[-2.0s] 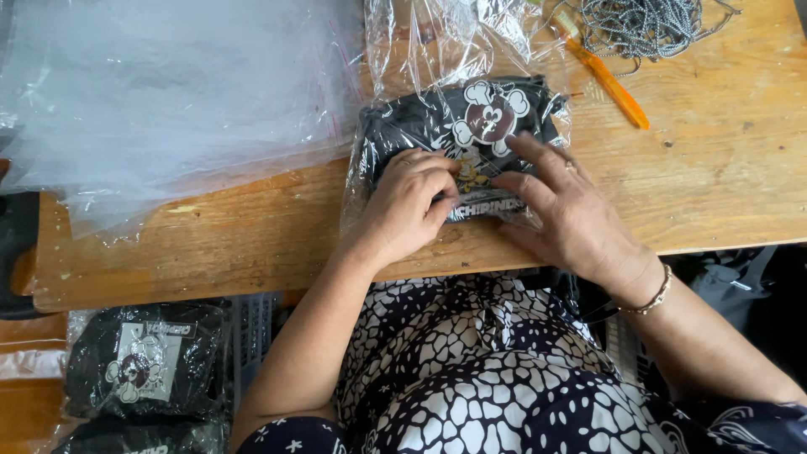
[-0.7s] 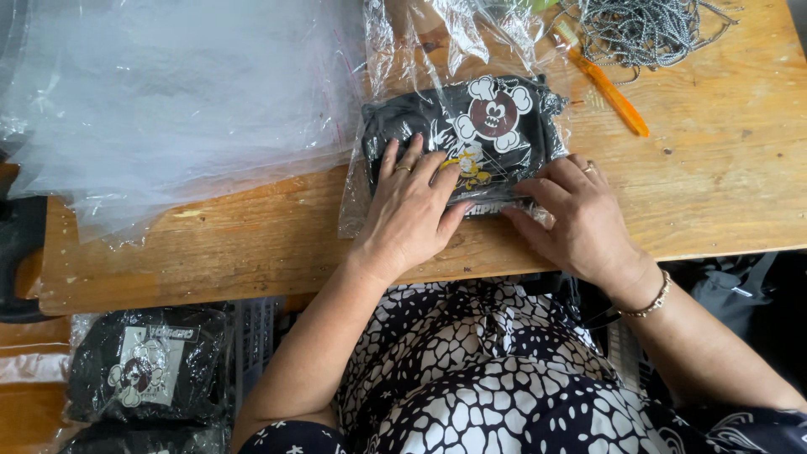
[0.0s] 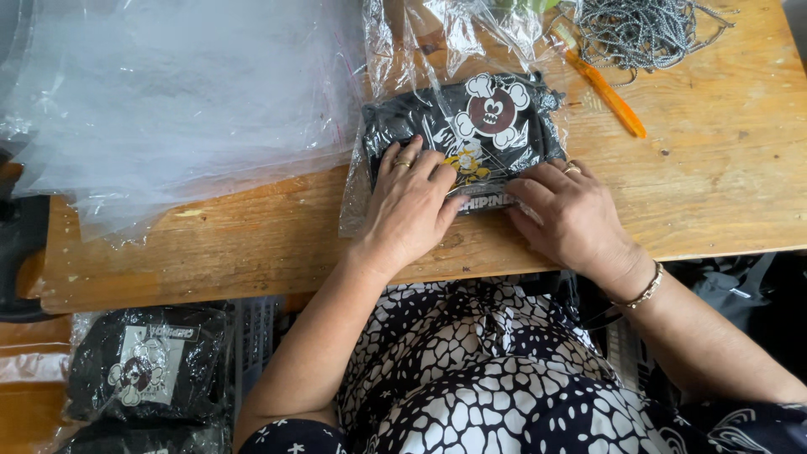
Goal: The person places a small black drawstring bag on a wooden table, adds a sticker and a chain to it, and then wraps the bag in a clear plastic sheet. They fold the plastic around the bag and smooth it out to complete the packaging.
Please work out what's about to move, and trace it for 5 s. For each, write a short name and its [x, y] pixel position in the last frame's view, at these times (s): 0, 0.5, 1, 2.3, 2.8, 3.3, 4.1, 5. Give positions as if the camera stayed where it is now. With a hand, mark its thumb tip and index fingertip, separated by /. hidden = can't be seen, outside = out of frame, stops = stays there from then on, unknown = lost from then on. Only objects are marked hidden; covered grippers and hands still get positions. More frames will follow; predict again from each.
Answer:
left hand: [465, 198]/[450, 188] [460, 210]/[447, 192] [457, 201]/[445, 195] [462, 199]/[449, 195] [457, 190]/[451, 190] [456, 197]/[453, 192] [460, 182]/[454, 184] [458, 186]/[460, 182]
right hand: [508, 206]/[508, 188] [513, 200]/[516, 175] [511, 197]/[512, 175] [516, 186]/[510, 173] [509, 208]/[510, 177] [517, 190]/[509, 174] [501, 202]/[500, 170] [503, 204]/[506, 175]

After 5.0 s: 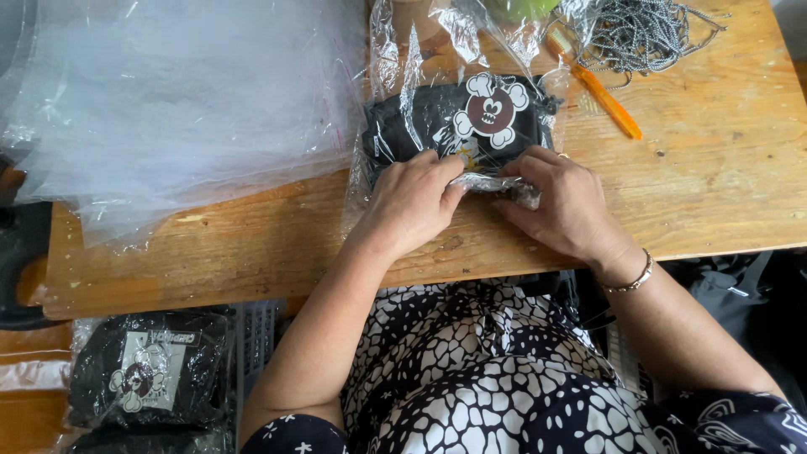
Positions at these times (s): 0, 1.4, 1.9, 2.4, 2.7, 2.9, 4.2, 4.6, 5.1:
black printed bag with skull tag: [459, 132] [463, 129] [462, 129] [464, 128] [462, 121] [466, 120] [464, 117] stops
clear plastic packaging bag: [462, 106] [461, 103] [461, 104] [464, 101] [463, 98] [465, 96] [465, 93] [466, 89] [466, 84]
left hand: [457, 188]/[458, 185] [458, 189]/[460, 179] [465, 188]/[456, 174] [466, 192]/[455, 160] [464, 192]/[452, 175] [471, 192]/[464, 163] [454, 167]/[456, 162] [455, 166]/[460, 162] [458, 168]/[458, 173]
right hand: [501, 205]/[504, 177] [507, 193]/[522, 202] [503, 177]/[505, 166] [502, 184]/[502, 173] [505, 172]/[507, 167] [507, 165]/[507, 163] [507, 160]/[501, 155] [508, 159]/[503, 144] [500, 149]/[505, 158]

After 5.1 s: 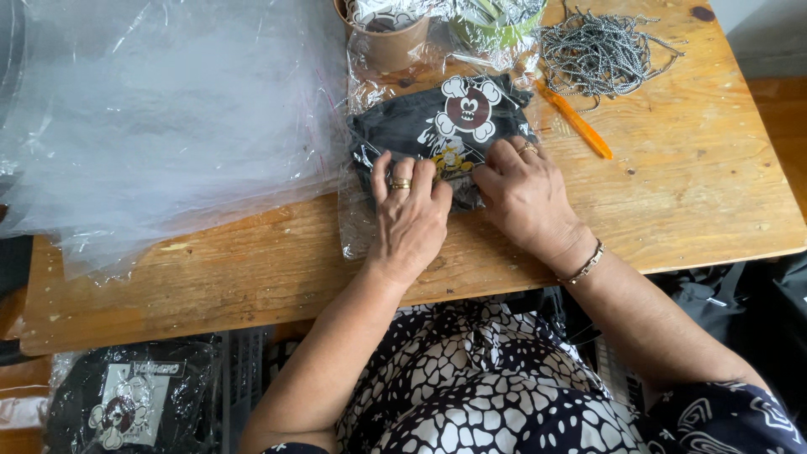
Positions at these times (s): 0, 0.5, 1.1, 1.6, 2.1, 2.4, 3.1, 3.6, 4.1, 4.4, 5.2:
black printed bag with skull tag: [443, 139] [443, 142] [453, 136] stops
clear plastic packaging bag: [443, 113] [442, 116] [453, 126] [452, 128] [451, 130] [450, 132] [450, 132] [451, 129] [452, 127] [453, 127] [452, 119]
left hand: [439, 192]/[439, 197] [441, 200]/[457, 179] [468, 205]/[466, 156] [418, 170]/[400, 140] [437, 175]/[419, 160] [454, 235]/[456, 205] [454, 228]/[456, 192] [451, 222]/[451, 205] [450, 212]/[446, 203] [452, 200]/[446, 200] [446, 189]/[441, 182]
right hand: [477, 173]/[483, 182] [486, 174]/[484, 166] [488, 97]/[489, 89] [518, 182]/[550, 150] [515, 183]/[543, 154] [507, 204]/[521, 170] [490, 222]/[489, 190] [493, 221]/[486, 195] [478, 221]/[487, 194] [474, 225]/[489, 192] [494, 180]/[499, 168]

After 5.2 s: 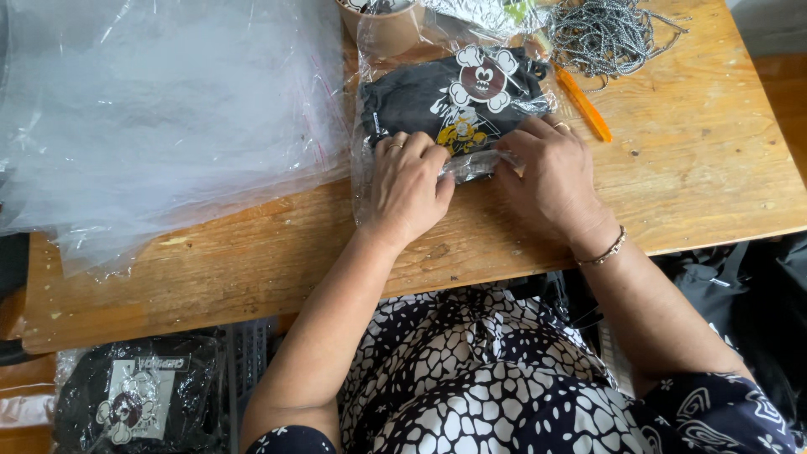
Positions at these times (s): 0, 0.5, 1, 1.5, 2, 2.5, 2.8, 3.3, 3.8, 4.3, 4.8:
black printed bag with skull tag: [455, 113] [461, 114] [467, 127] [463, 143] [466, 141] [465, 141] [465, 143] [464, 142] [468, 145] [469, 147] [470, 151]
clear plastic packaging bag: [453, 101] [456, 98] [478, 117] [474, 132] [480, 139] [481, 139] [473, 139] [466, 140] [471, 143] [469, 149] [477, 152]
left hand: [447, 174]/[443, 167] [442, 171]/[434, 161] [441, 171]/[401, 156] [430, 159]/[402, 122] [439, 166]/[406, 110] [435, 162]/[396, 107] [409, 148]/[363, 105] [372, 148]/[348, 115] [401, 139]/[374, 117] [392, 153]/[380, 115] [408, 150]/[378, 126]
right hand: [497, 164]/[502, 151] [480, 184]/[489, 154] [453, 206]/[461, 171] [522, 130]/[569, 83] [571, 108]/[613, 94] [542, 141]/[561, 143] [555, 142]/[559, 127] [587, 97]/[592, 99] [619, 129]/[611, 99] [592, 123]/[562, 136] [591, 141]/[650, 138]

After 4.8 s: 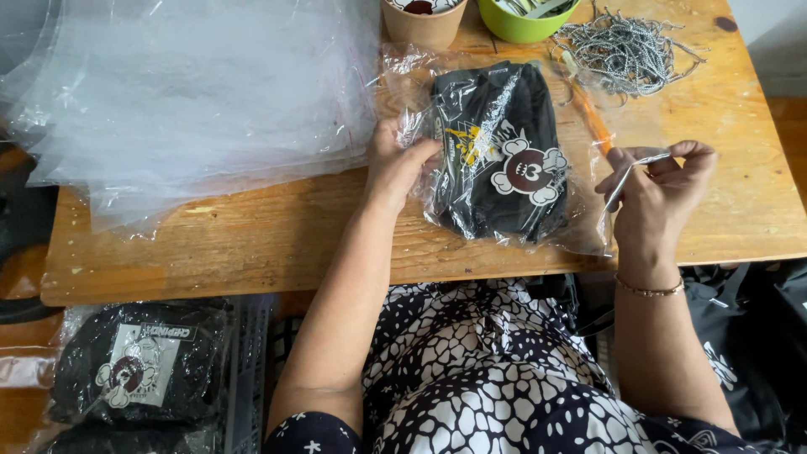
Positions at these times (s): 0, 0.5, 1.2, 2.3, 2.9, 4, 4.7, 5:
black printed bag with skull tag: [497, 151] [506, 165] [497, 165] [497, 159] [496, 159] [500, 162] stops
clear plastic packaging bag: [504, 151] [521, 163] [508, 159] [501, 157] [508, 157] [513, 158] stops
left hand: [438, 144]/[410, 119] [431, 152]/[418, 116] [425, 142]/[421, 125] [386, 124]/[366, 91] [426, 133]/[403, 117] [426, 142]/[392, 98] [414, 148]/[413, 145] [426, 151]/[427, 139]
right hand: [615, 151]/[672, 152] [555, 187]/[517, 157] [469, 161]/[460, 133] [493, 165]/[485, 172] [460, 165]/[453, 149] [451, 169]/[444, 155] [455, 171]/[445, 132] [455, 167]/[452, 147]

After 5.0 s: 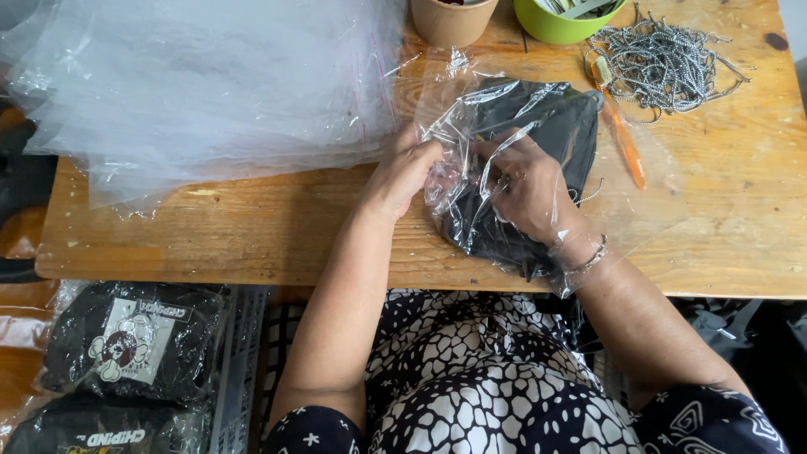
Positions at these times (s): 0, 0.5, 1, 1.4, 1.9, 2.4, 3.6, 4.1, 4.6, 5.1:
left hand: [442, 154]/[444, 140] [435, 147]/[435, 135] [433, 138]/[418, 132] [428, 145]/[411, 139] [432, 149]/[432, 109] [429, 157]/[442, 124] [466, 170]/[432, 119] [460, 168]/[441, 133] [459, 163]/[444, 131] [470, 164]/[470, 145]
right hand: [471, 173]/[470, 150] [477, 169]/[473, 148] [470, 182]/[476, 137] [472, 163]/[482, 134] [477, 159]/[481, 139] [477, 162]/[481, 144] [481, 158]/[487, 144] [471, 177]/[477, 145] [474, 168]/[464, 157] [471, 160]/[473, 160]

